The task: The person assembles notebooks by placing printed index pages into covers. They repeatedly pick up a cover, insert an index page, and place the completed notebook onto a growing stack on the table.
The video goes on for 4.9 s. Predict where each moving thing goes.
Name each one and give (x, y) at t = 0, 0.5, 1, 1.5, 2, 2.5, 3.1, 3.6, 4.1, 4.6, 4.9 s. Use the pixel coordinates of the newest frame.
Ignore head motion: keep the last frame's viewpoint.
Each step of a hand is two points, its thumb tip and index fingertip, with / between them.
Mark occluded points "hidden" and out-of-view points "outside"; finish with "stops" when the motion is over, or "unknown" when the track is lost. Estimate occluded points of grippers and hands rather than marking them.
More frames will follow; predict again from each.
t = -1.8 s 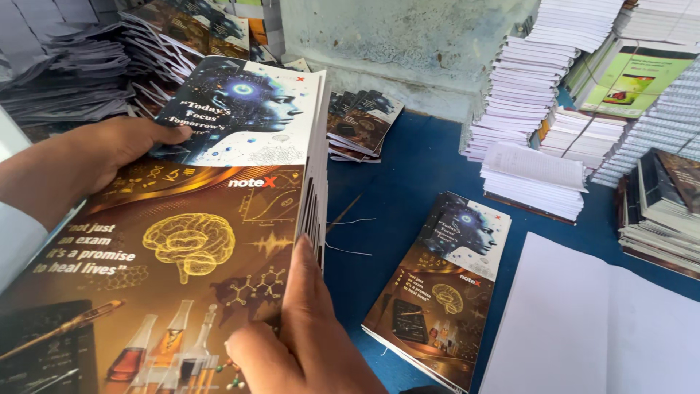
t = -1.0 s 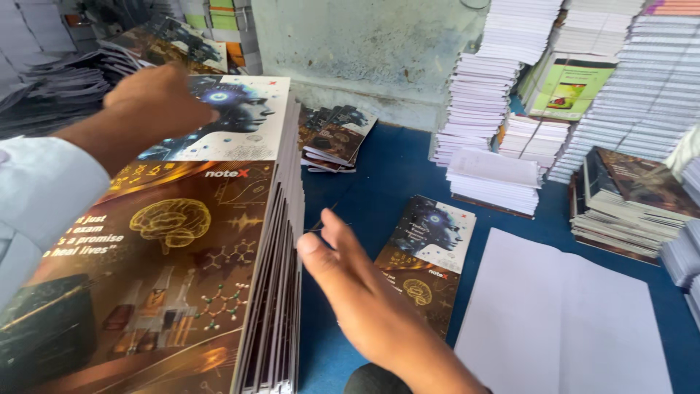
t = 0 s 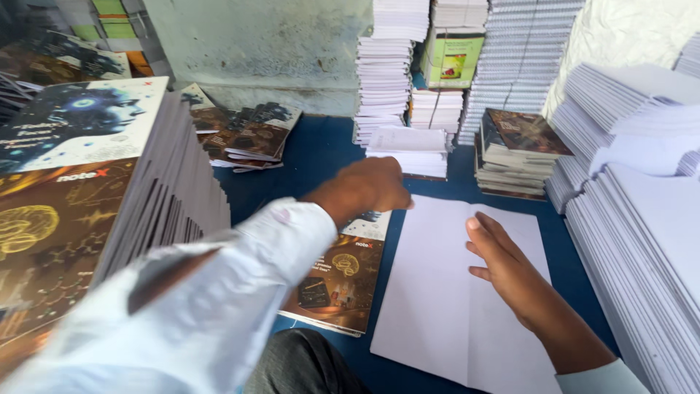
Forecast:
white index sheet: (465, 290) (465, 290) (465, 290) (465, 290) (472, 284) (471, 283) (475, 286) (472, 295) (469, 305) stops
folded bundle of ruled pages: (673, 246) (673, 246) (673, 246) (673, 246) (673, 246) (673, 246) (673, 246) (673, 246) (673, 246) outside outside
left hand: (408, 205)/(391, 190) (418, 277)/(411, 277) (390, 310)/(384, 308) (389, 314)/(381, 311) (388, 312)/(378, 309) (387, 299)/(380, 302) (398, 317)/(392, 316) (399, 311)/(397, 307) (410, 299)/(400, 292) (410, 295)/(402, 285) (417, 283)/(411, 272)
right hand: (472, 220)/(479, 219) (479, 295)/(491, 286) (446, 349)/(466, 328) (439, 375)/(456, 336) (444, 375)/(447, 350) (452, 356)/(454, 355) (457, 393)/(461, 390) (448, 389)/(457, 382) (631, 295)/(652, 280) outside outside

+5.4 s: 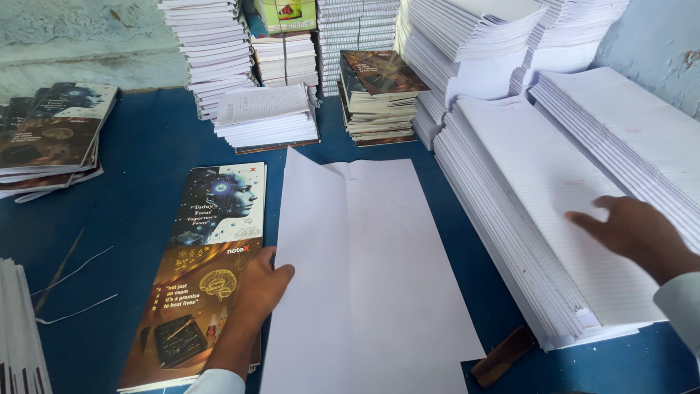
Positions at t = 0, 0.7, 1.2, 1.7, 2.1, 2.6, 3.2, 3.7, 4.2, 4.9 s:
white index sheet: (355, 276) (359, 277) (358, 280) (341, 282) (331, 280) (327, 274) (356, 278) (358, 282) (376, 283) (374, 275)
folded bundle of ruled pages: (558, 192) (554, 202) (548, 203) (423, 250) (388, 274) (380, 280) (389, 285) (402, 281) (416, 280) (418, 266)
left hand: (288, 270)/(278, 255) (291, 278)/(287, 274) (286, 262)/(280, 256) (310, 274)/(314, 266) (310, 273)/(310, 264) (317, 276)/(321, 260) (352, 275)/(339, 255) (313, 307)/(310, 297) (341, 304)/(332, 299) (327, 291)/(333, 295)
right hand: (572, 216)/(606, 211) (578, 228)/(614, 233) (582, 209)/(599, 198) (455, 252)/(456, 236) (416, 294)/(422, 283) (408, 303)/(413, 296) (404, 305)/(409, 297) (407, 318)/(414, 309) (410, 307)/(411, 309) (411, 302)/(410, 298)

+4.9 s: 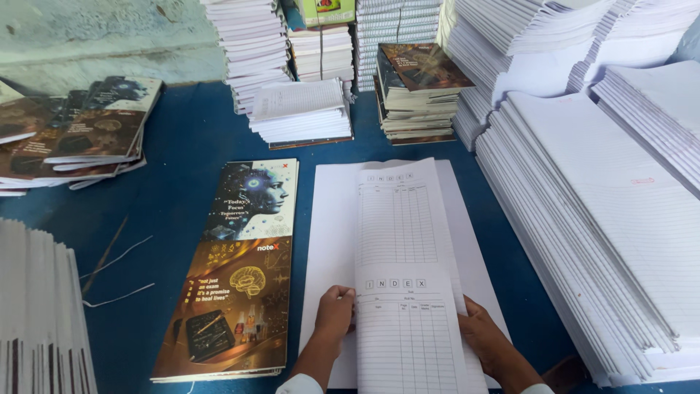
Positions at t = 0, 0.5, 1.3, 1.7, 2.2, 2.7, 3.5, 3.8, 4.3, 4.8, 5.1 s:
white index sheet: (402, 279) (407, 252) (421, 268) (420, 274) (423, 275) (423, 276) (422, 275) (421, 275) (425, 272) (421, 273) (427, 268)
left hand: (353, 292)/(359, 296) (351, 253)/(357, 243) (381, 263)/(385, 254) (359, 229)/(368, 230) (370, 232)/(381, 238) (370, 233)/(380, 237) (368, 231)/(377, 237) (357, 232)/(362, 237) (361, 232)/(375, 237) (378, 242)/(380, 246) (377, 236)/(382, 239)
right hand: (440, 311)/(439, 306) (448, 293)/(438, 288) (457, 282)/(442, 285) (457, 288)/(445, 281) (462, 287)/(451, 283) (461, 287)/(450, 285) (460, 289)/(447, 285) (459, 288)/(448, 286) (461, 284)/(449, 278) (458, 283)/(451, 279) (468, 277)/(451, 278)

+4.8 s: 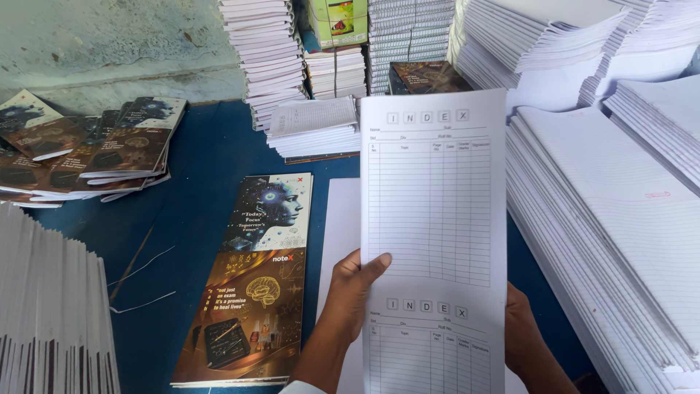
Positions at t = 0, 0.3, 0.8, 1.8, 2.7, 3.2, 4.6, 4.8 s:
white index sheet: (433, 287) (439, 282) (437, 283) (451, 271) (472, 263) (470, 266) (450, 276) (457, 282)
printed noteX cover: (254, 268) (254, 268) (254, 268) (254, 268) (254, 268) (254, 268) (293, 251) (326, 260)
left hand: (390, 256)/(392, 261) (389, 251)/(394, 254) (389, 252)/(396, 253) (401, 274)/(403, 259) (421, 326)/(419, 323) (338, 270)/(334, 274) (306, 273)/(307, 271) (340, 287)/(341, 278)
right hand: (471, 297)/(464, 293) (480, 291)/(464, 292) (468, 293)/(469, 289) (481, 281)/(477, 273) (506, 274)/(501, 261) (502, 275)/(494, 264) (480, 283)/(479, 282) (488, 286)/(483, 282)

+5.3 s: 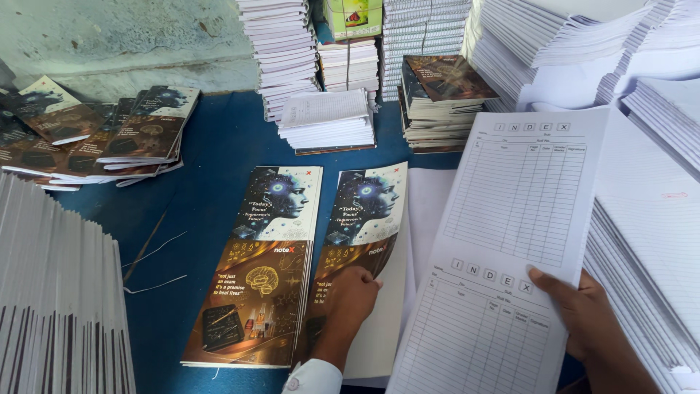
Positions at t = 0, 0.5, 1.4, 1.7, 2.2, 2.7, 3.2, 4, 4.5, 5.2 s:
white index sheet: (503, 271) (480, 273) hidden hidden hidden hidden hidden hidden hidden hidden
printed noteX cover: (352, 260) (365, 258) (442, 287) (439, 276) (439, 265) (442, 265) (446, 267) (450, 267) (442, 270) (442, 266)
left hand: (381, 284)/(371, 289) (391, 284)/(382, 287) (464, 343)/(449, 343) (383, 252)/(365, 246) (369, 235)/(388, 241) (370, 237)/(388, 245) (374, 238)/(394, 248) (387, 242)/(401, 250) (403, 268)/(400, 253) (404, 264)/(403, 249)
right hand: (536, 275)/(533, 272) (508, 276)/(510, 273) (480, 299)/(480, 287) (480, 290)/(474, 279) (488, 283)/(478, 272) (487, 284)/(476, 274) (488, 287)/(478, 280) (512, 272)/(488, 282) (485, 278)/(475, 276) (488, 260)/(488, 244)

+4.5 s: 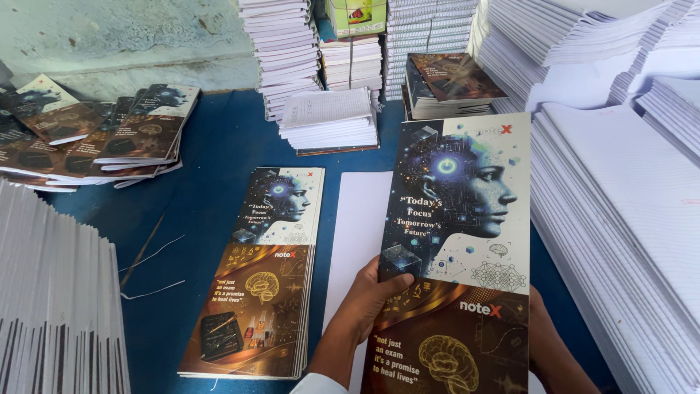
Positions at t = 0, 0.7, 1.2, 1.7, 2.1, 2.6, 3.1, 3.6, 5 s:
printed noteX cover: (454, 282) (456, 280) (454, 268) (420, 229) (361, 221) outside hidden outside outside
left hand: (412, 279)/(408, 261) (413, 275)/(412, 258) (409, 263)/(406, 245) (370, 224)/(365, 203) (302, 171)/(299, 156) outside outside outside outside
right hand: (497, 288)/(485, 285) (503, 271)/(501, 253) (497, 293)/(493, 271) (478, 294)/(466, 270) (450, 279)/(432, 228) (80, 347)/(79, 251) unknown

